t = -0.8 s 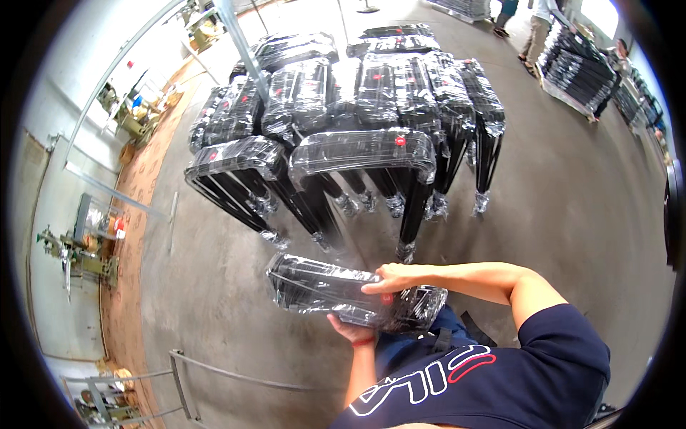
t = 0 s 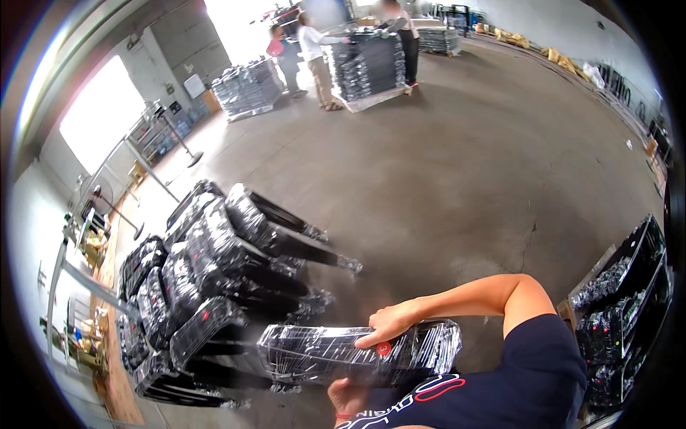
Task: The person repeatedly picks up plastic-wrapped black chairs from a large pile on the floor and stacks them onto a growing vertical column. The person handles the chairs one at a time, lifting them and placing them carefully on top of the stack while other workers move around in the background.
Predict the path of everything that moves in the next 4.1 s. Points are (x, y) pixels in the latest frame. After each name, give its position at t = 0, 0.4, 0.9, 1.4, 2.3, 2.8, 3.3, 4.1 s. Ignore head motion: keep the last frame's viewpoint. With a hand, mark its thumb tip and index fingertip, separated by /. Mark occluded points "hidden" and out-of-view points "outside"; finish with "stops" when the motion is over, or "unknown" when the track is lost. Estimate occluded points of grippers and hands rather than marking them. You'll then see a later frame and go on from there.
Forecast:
plastic-wrapped black chair frame bundle: (359, 353) (429, 217) (416, 101) (385, 69) (359, 59) (356, 64) (331, 52) (331, 52)
left hand: (344, 380)/(351, 354) (412, 237)/(421, 226) (411, 113)/(417, 111) (383, 75)/(386, 75) (357, 64)/(358, 64) (354, 69)/(353, 69) (338, 61)/(335, 61) (341, 69)/(339, 69)
right hand: (357, 347)/(383, 338) (434, 204)/(452, 222) (426, 96)/(438, 113) (392, 65)/(401, 75) (361, 56)/(368, 63) (356, 59)/(362, 65) (340, 44)/(338, 42) outside

